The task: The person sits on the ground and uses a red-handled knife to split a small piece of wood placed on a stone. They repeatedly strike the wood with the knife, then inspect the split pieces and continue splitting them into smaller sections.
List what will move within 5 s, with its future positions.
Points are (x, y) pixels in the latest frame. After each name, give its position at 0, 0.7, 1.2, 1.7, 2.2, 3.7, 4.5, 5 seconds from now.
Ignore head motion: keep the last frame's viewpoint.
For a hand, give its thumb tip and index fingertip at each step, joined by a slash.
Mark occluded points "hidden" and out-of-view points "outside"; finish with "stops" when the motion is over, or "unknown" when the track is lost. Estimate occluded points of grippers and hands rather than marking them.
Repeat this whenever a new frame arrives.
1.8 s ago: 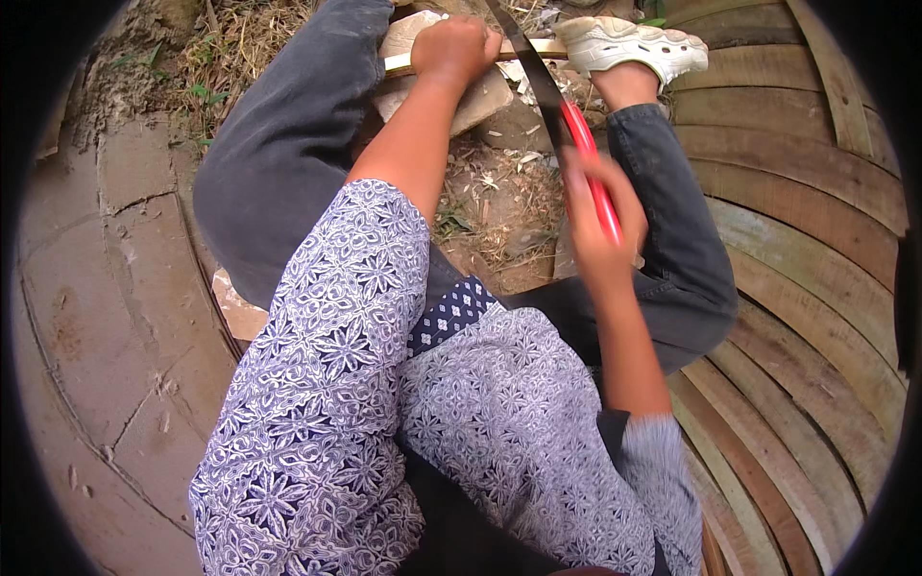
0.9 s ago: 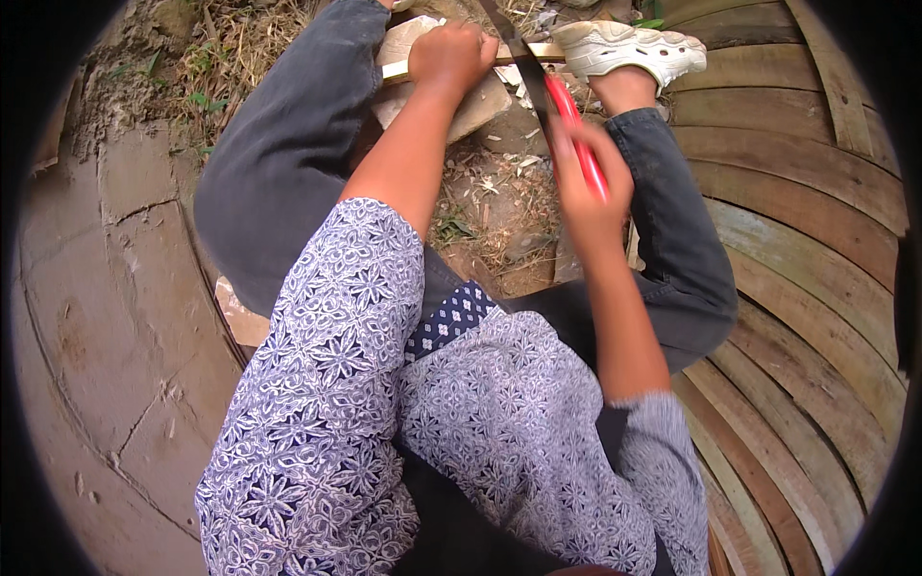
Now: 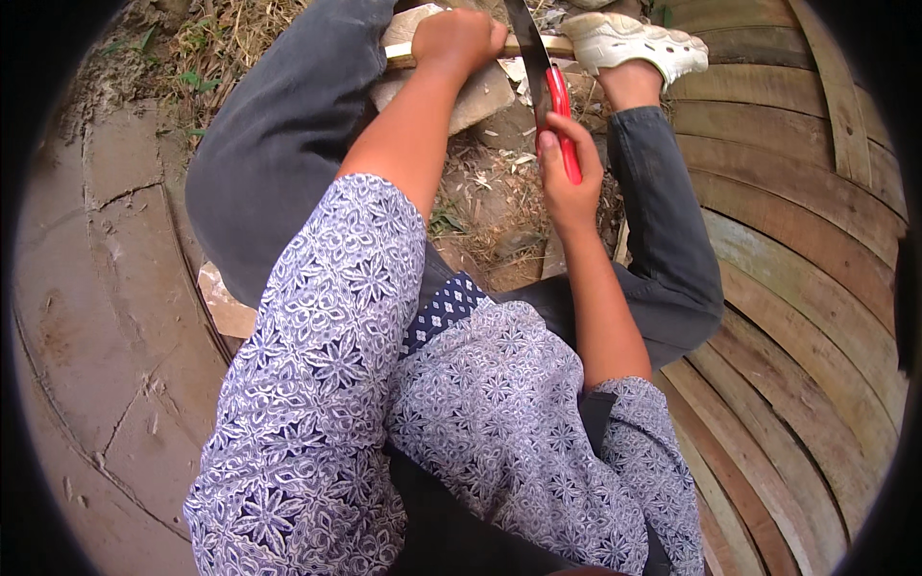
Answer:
red-handled hand saw: (547, 84) (541, 57) (592, 189) (555, 140) (545, 63) (589, 215) (582, 206) (552, 90)
left hand: (497, 28)/(474, 34) (496, 21)/(476, 27) (484, 24)/(461, 28) (478, 18)/(455, 24) (479, 17)/(456, 23) (475, 21)/(460, 19) stops
right hand: (545, 135)/(547, 119) (549, 98)/(549, 82) (589, 239)/(590, 223) (555, 201)/(556, 185) (546, 95)/(542, 84) (587, 281)/(588, 269) (577, 260)/(578, 249) (552, 149)/(552, 135)

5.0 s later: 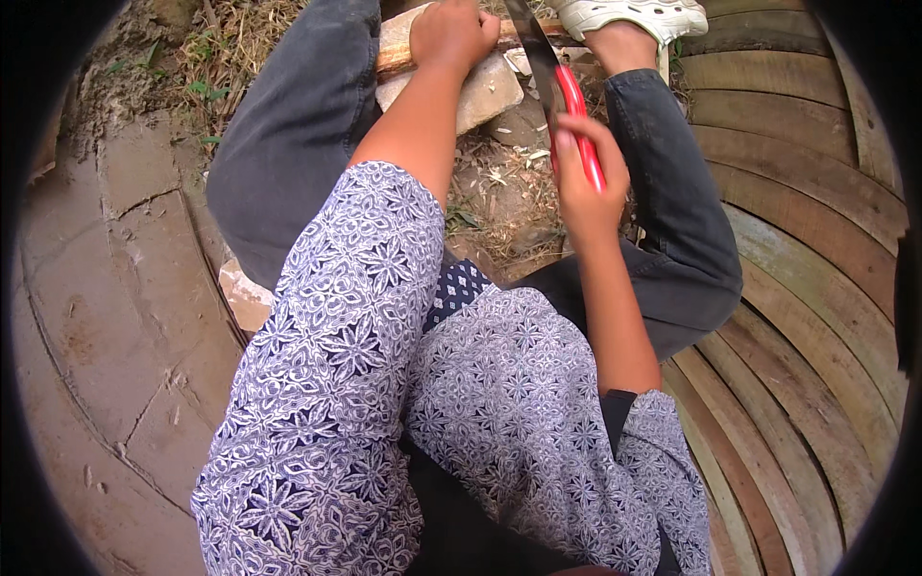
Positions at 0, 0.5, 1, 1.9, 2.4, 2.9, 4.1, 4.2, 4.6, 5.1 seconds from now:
red-handled hand saw: (559, 86) (552, 69) (593, 217) (563, 127) (573, 182) (769, 267) (735, 231) (733, 228) (803, 225) hidden
long split wood piece: (429, 43) (428, 45) (412, 52) (411, 51) (414, 38) (462, 41) (440, 47) stops
short wood piece with reddish bark: (558, 29) (558, 29) (558, 29) (558, 29) (558, 29) (558, 29) (594, 41) (589, 43) (547, 78) (480, 170)
left hand: (486, 13)/(467, 14) (486, 15)/(467, 16) (482, 15)/(463, 15) (482, 15)/(463, 16) outside/(453, 4) (489, 33)/(465, 16) (584, 18)/(601, 33) (572, 11)/(608, 27) (484, 44)/(587, 67) (478, 159)/(481, 136)
right hand: (562, 147)/(560, 133) (550, 112)/(548, 101) (591, 285)/(593, 275) (578, 195)/(576, 185) (579, 239)/(579, 230) (751, 365)/(766, 337) (739, 301)/(736, 276) (747, 300)/(742, 273) (832, 306)/(825, 273) (658, 213)/(641, 198)

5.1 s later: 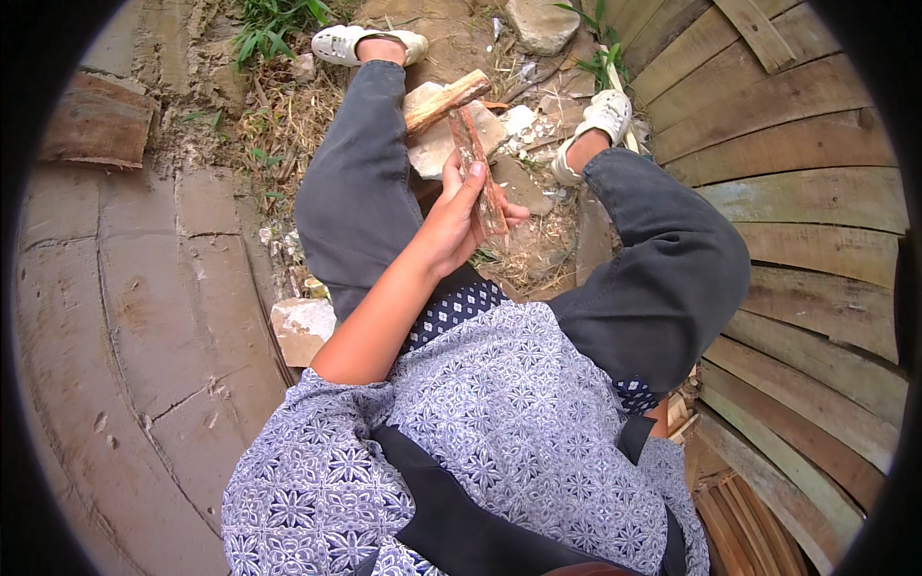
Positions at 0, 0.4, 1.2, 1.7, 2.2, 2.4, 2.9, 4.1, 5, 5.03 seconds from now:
long split wood piece: (444, 102) (444, 102) (447, 105) (495, 114) (441, 141) (525, 183) (565, 184) (566, 183) (562, 197) (562, 198)
short wood piece with reddish bark: (478, 173) (487, 181) (586, 226) (588, 228) (574, 231) (580, 210) (585, 181) (586, 170) (577, 176) (576, 177)
left hand: (475, 162)/(478, 158) (517, 219)/(507, 192) (449, 126)/(432, 108) (459, 70)/(483, 70) (412, 96)/(446, 99) (507, 150)/(532, 161) (555, 170)/(572, 164) (560, 179)/(571, 166) (560, 180)/(572, 181) (560, 181)/(572, 182)
right hand: (647, 215)/(632, 210) (782, 302)/(779, 287) (593, 221)/(559, 214) (595, 223)/(560, 213) (559, 229)/(569, 213) (561, 216)/(584, 183) (567, 184)/(602, 153) (569, 174)/(599, 145) (564, 174)/(580, 153) (563, 175)/(580, 154)

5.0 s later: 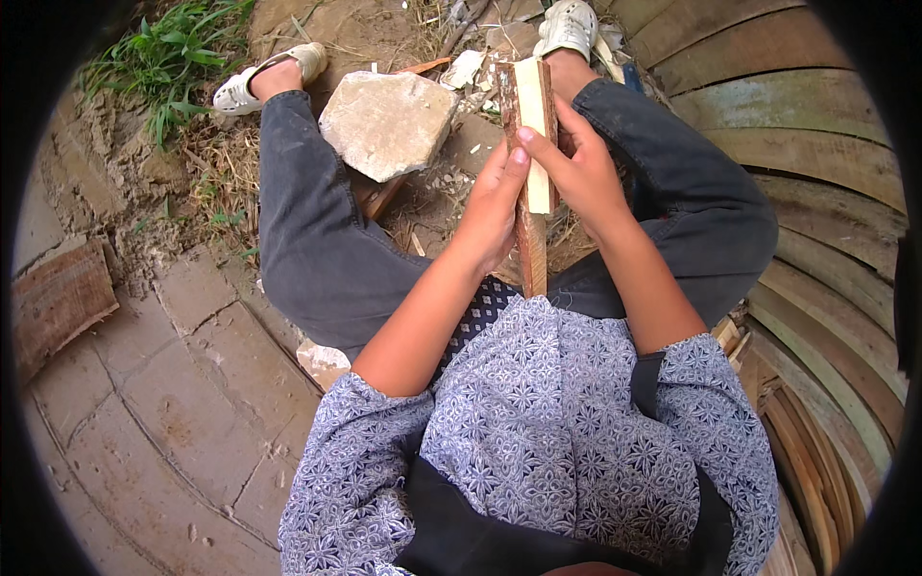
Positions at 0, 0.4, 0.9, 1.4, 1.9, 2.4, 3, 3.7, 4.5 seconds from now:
long split wood piece: (521, 180) (525, 182) (527, 182) (528, 184) (452, 151) (461, 138) (503, 162) (504, 151) (364, 46)
short wood piece with reddish bark: (536, 135) (538, 138) (539, 139) (528, 129) (433, 107) (424, 120) (447, 178) (447, 163) (336, 103)
left hand: (519, 145)/(538, 134) (523, 147)/(540, 134) (532, 161)/(529, 133) (554, 173)/(531, 138) (477, 132)/(439, 101) (483, 196)/(464, 162) (471, 208)/(463, 169) (447, 167)/(458, 135) (367, 105)/(330, 98)
right hand: (521, 135)/(536, 96) (522, 133)/(542, 95) (526, 135)/(543, 97) (563, 114)/(545, 95) (475, 183)/(481, 135) (501, 156)/(505, 102) (571, 123)/(553, 76) (594, 129)/(582, 127) (626, 100)/(593, 130)

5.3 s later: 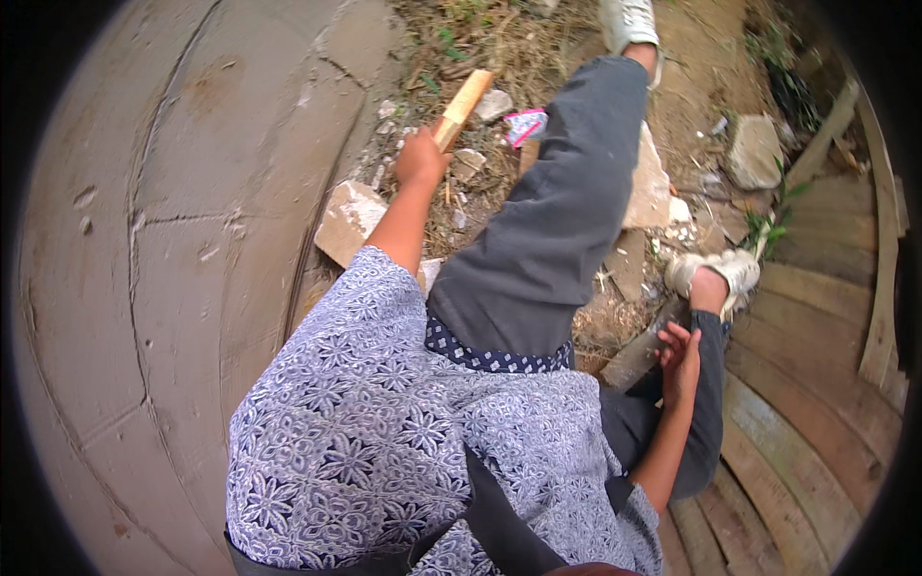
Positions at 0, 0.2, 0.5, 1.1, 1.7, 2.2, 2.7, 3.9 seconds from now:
long split wood piece: (449, 122) (444, 119) (339, 68) (648, 313) (579, 332) (564, 341) (560, 342) (452, 124)
short wood piece with reddish bark: (436, 143) (429, 138) (329, 120) (596, 298) (563, 294) (554, 301) (547, 303) (416, 123)
short pale wood piece: hidden hidden (376, 69) (674, 384) (646, 369) (636, 377) (620, 372) (654, 339)
left hand: (444, 157)/(423, 138) (438, 154)/(419, 134) (388, 102)/(373, 96) (590, 346)/(621, 297) (535, 331)/(567, 297) (527, 345)/(557, 314) (518, 332)/(553, 298) (404, 73)/(446, 82)
right hand: (697, 329)/(667, 324) (686, 324)/(657, 321) (696, 325)/(668, 314) (686, 379)/(682, 355) (638, 370)/(638, 336) (624, 380)/(624, 347) (614, 381)/(613, 337) (674, 325)/(658, 311)

